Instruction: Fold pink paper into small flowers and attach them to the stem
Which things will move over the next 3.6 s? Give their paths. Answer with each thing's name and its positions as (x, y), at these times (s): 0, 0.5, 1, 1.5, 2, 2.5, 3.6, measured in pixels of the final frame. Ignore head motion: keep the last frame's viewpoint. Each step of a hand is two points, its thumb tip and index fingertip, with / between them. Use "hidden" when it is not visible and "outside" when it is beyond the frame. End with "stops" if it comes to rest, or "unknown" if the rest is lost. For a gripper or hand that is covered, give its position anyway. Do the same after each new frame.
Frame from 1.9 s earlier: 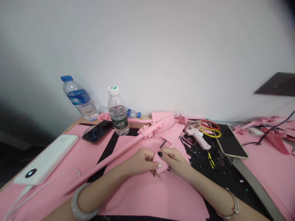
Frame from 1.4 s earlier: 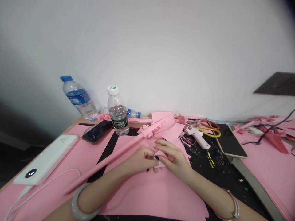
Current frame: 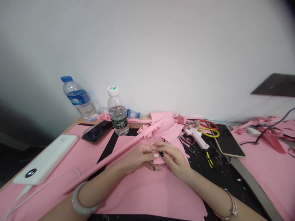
small folded pink paper: (159, 158) (159, 154) (158, 156) (157, 154) (158, 148) (158, 154) (163, 152)
left hand: (161, 155)/(158, 163) (159, 149)/(157, 156) (159, 150)/(158, 159) (157, 145)/(159, 151) (161, 149)/(156, 156) (164, 156)/(157, 159) unknown
right hand: (161, 152)/(154, 154) (163, 145)/(154, 146) (161, 149)/(155, 150) (164, 152)/(154, 148) (157, 152)/(159, 140) (161, 151)/(168, 158) (165, 148)/(172, 159)

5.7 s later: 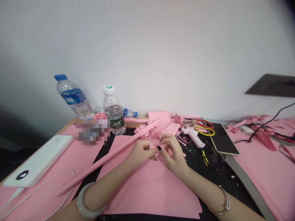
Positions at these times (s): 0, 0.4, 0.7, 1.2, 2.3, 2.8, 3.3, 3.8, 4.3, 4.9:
small folded pink paper: (157, 150) (155, 149) (155, 149) (156, 151) (158, 159) (154, 151) (160, 151) (157, 146) (157, 146) (155, 148)
left hand: (161, 149)/(156, 154) (159, 151)/(159, 157) (160, 155)/(161, 160) (164, 152)/(159, 158) (162, 160)/(161, 167) (158, 158)/(148, 159) (158, 161)/(156, 160) (161, 146)/(161, 143) (162, 144)/(162, 149) (158, 141)/(158, 148)
right hand: (161, 145)/(160, 146) (157, 148)/(156, 148) (157, 148)/(158, 152) (165, 146)/(155, 149) unknown

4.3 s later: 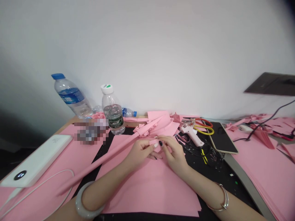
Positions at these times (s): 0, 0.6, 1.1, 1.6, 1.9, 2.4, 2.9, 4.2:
small folded pink paper: (156, 145) (154, 147) (154, 146) (158, 154) (158, 156) (158, 156) (157, 154) (158, 153)
left hand: (161, 144)/(161, 148) (157, 140)/(157, 148) (156, 140)/(156, 145) unknown
right hand: (163, 143)/(156, 140) (160, 146)/(154, 143) (160, 151)/(153, 143) (158, 146)/(162, 150) (157, 146)/(165, 155) (154, 149)/(154, 151) (161, 147)/(153, 152) (161, 142)/(164, 151)

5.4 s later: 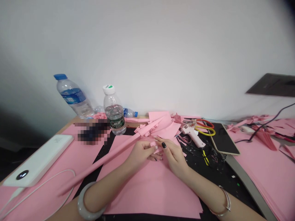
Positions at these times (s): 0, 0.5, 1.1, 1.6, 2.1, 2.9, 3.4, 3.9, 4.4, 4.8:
small folded pink paper: (155, 147) (156, 147) (159, 153) (156, 144) (156, 144) (158, 145) (158, 145) (156, 145) (155, 148) (156, 143)
left hand: (163, 145)/(161, 151) (163, 145)/(161, 152) (162, 154)/(160, 160) (157, 143)/(155, 142) (159, 144)/(152, 142) (159, 144)/(157, 141) (160, 145)/(157, 142) (157, 144)/(154, 143) (158, 146)/(152, 148) (156, 138)/(156, 139)
right hand: (163, 144)/(154, 145) (161, 146)/(152, 145) (160, 147)/(168, 155) (162, 143)/(161, 144) (160, 145)/(159, 144) (162, 142)/(162, 144) (162, 143)/(160, 145) (161, 144)/(157, 146) (162, 145)/(162, 151) (162, 142)/(159, 140)

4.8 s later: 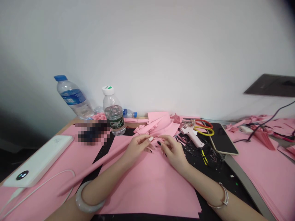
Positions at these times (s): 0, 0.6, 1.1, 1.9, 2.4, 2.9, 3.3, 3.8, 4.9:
right hand: (161, 143)/(158, 140) (163, 141)/(164, 143) (161, 146)/(161, 150) (156, 152)/(156, 150) (157, 151)/(159, 148) (160, 149)/(163, 154) (160, 149)/(164, 154) (159, 151)/(164, 154) (158, 148)/(159, 153)

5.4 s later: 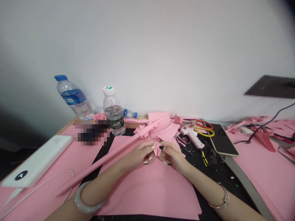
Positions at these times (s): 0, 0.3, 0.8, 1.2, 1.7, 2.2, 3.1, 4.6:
left hand: (156, 146)/(153, 155) (157, 148)/(153, 155) (155, 146)/(154, 153) (156, 145)/(154, 154) (160, 151)/(150, 155) (159, 148)/(150, 157) (157, 143)/(151, 156) (156, 144)/(150, 155)
right hand: (159, 146)/(159, 152) (158, 144)/(160, 154) (157, 145)/(158, 156) (158, 148)/(157, 157) (153, 155)/(158, 162) (152, 157)/(158, 164) (154, 151)/(156, 159) (160, 150)/(155, 148)

